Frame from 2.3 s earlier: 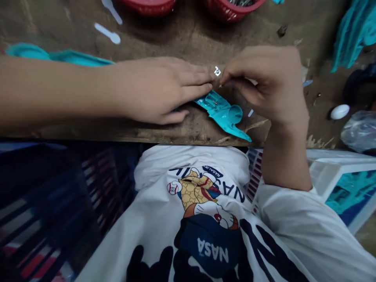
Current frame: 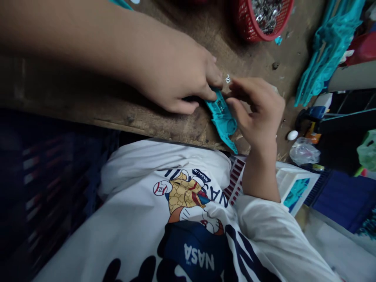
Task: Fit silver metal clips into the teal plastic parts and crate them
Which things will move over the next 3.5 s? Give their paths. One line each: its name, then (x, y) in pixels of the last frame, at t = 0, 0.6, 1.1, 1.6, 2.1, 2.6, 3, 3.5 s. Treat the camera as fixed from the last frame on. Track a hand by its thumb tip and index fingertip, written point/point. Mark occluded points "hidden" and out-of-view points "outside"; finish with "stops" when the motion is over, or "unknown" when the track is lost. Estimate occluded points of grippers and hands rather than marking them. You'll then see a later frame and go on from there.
long teal plastic part: (182, 70) (160, 69) (176, 80) (179, 80) (180, 78) (175, 76) (185, 81) hidden
thin metal hand tool: hidden (261, 109) (262, 105) (263, 99) (266, 88) (260, 85) (245, 100) hidden
left hand: (212, 121)/(220, 100) (188, 100)/(209, 95) (182, 107)/(216, 88) (181, 107)/(217, 96) (181, 101)/(217, 92) (183, 106)/(210, 101) (190, 95)/(207, 96) (298, 10)/(265, 33)
right hand: (234, 99)/(226, 85) (263, 106)/(261, 108) (217, 107)/(213, 113) (223, 111)/(217, 117) (253, 90)/(246, 98) (247, 88)/(226, 83) (247, 105)/(246, 96) (327, 85)/(259, 69)

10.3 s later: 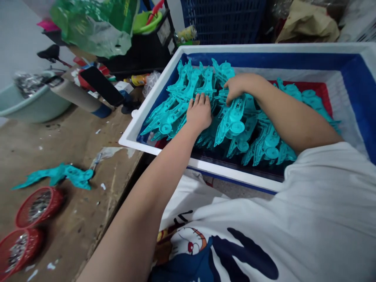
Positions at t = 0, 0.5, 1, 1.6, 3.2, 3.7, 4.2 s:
long teal plastic part: (58, 172) (58, 172) (58, 172) (58, 172) (45, 183) outside (257, 31)
stack of teal plastic parts: (230, 106) (228, 103) (221, 104) stops
long teal plastic part: hidden hidden (258, 66) (247, 114) hidden hidden hidden
left hand: (209, 115)/(208, 96) (216, 106)/(218, 108) (218, 113)/(218, 113) (219, 113)/(219, 113) (88, 177)/(70, 177) (93, 159)/(67, 153) (203, 162)/(214, 131)
right hand: (217, 105)/(221, 91) (217, 105)/(221, 91) (232, 78)/(237, 52) (236, 115)/(244, 94) unknown

